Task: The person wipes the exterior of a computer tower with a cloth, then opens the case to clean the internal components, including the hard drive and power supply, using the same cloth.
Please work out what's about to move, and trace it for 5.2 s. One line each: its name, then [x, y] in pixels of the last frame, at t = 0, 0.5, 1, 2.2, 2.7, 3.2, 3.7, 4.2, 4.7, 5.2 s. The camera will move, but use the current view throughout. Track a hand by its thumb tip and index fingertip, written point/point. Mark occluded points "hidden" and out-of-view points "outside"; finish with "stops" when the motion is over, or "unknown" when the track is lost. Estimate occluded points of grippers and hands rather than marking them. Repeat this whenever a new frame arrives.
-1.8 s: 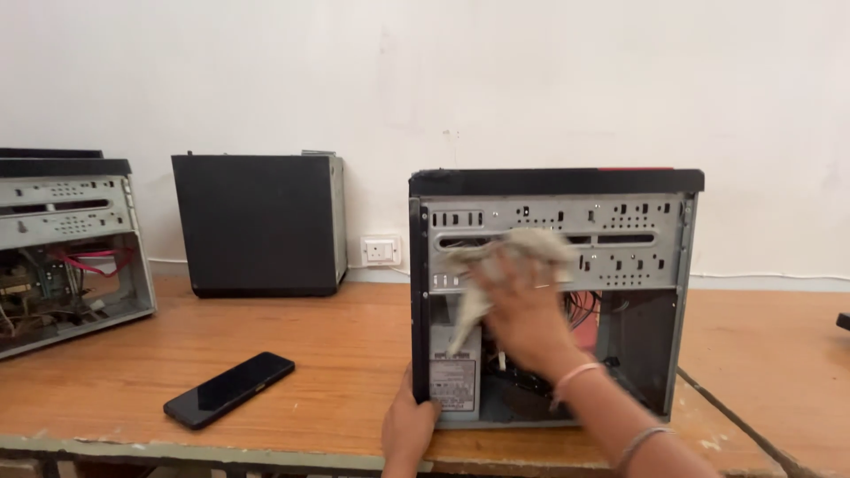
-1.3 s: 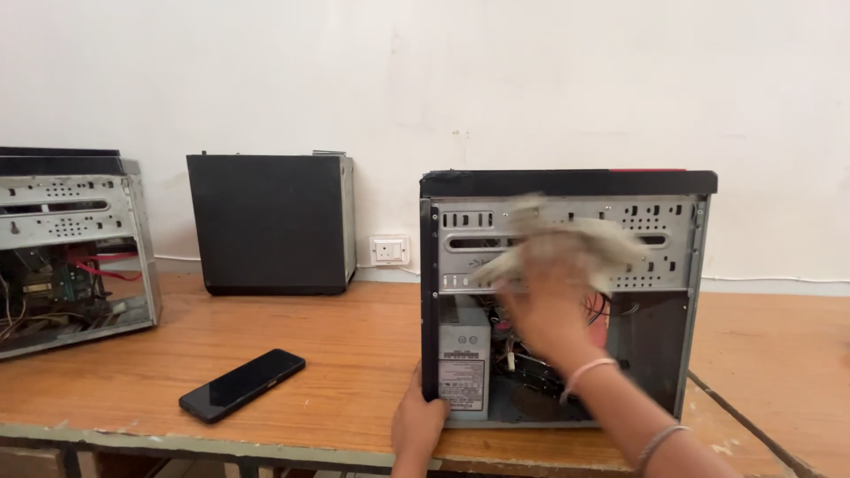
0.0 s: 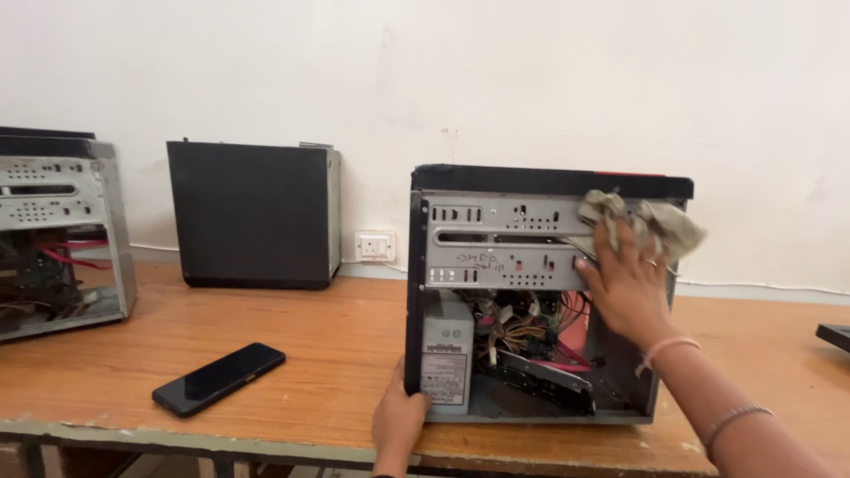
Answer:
beige cleaning cloth: [640, 226] [491, 248] [612, 266] [461, 232] [634, 227] [533, 243] [533, 260] [630, 251] [465, 247] [659, 224]
right hand: [574, 265]/[595, 220] [459, 306]/[461, 258] [552, 310]/[568, 265] [470, 280]/[426, 246] [553, 247]/[609, 202] [498, 297]/[490, 246] [479, 307]/[507, 249] [575, 285]/[598, 237] [432, 309]/[442, 250] [600, 244]/[635, 207]

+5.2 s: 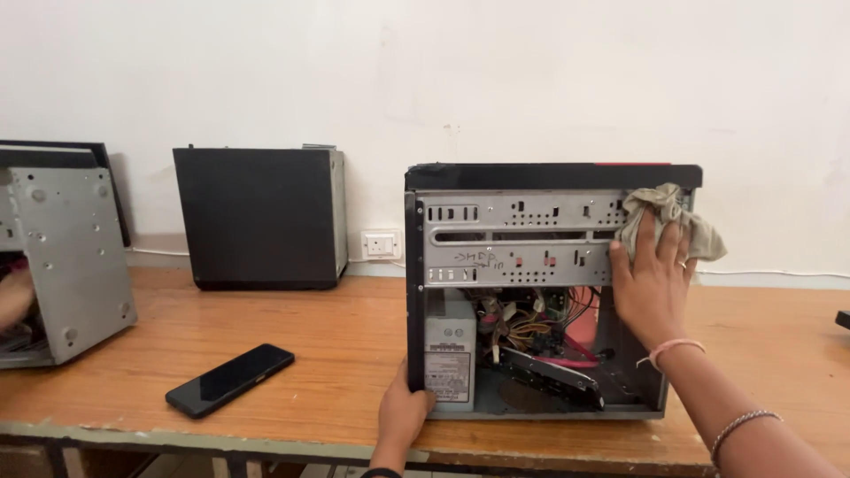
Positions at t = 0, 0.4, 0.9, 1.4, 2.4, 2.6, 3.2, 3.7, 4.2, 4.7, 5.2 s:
beige cleaning cloth: [667, 223] [470, 247] [664, 246] [466, 309] [461, 324] [454, 324] [470, 334] [475, 339] [468, 312] [477, 368] [467, 320]
left hand: [428, 396]/[408, 352] [432, 402]/[411, 352] [434, 402]/[414, 348] [435, 403]/[415, 352] [438, 399]/[414, 350] [440, 396]/[417, 349] [443, 403]/[418, 355] [446, 408]/[423, 360] [445, 406]/[425, 357] [443, 399]/[424, 353] [437, 404]/[416, 357]
right hand: [607, 244]/[642, 207] [455, 305]/[456, 251] [604, 270]/[628, 223] [444, 314]/[450, 304] [440, 305]/[444, 304] [443, 310]/[451, 317] [439, 302]/[438, 295] [450, 307]/[452, 306] [445, 334]/[448, 309] [455, 408]/[452, 369] [451, 367]/[448, 326]

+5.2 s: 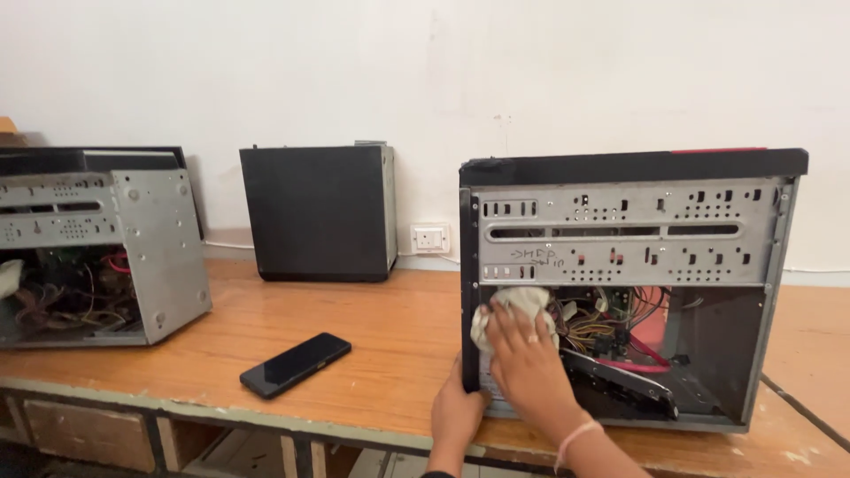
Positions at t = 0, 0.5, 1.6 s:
right hand: [497, 357]/[495, 317] [494, 329]/[498, 310] [514, 339]/[496, 308]

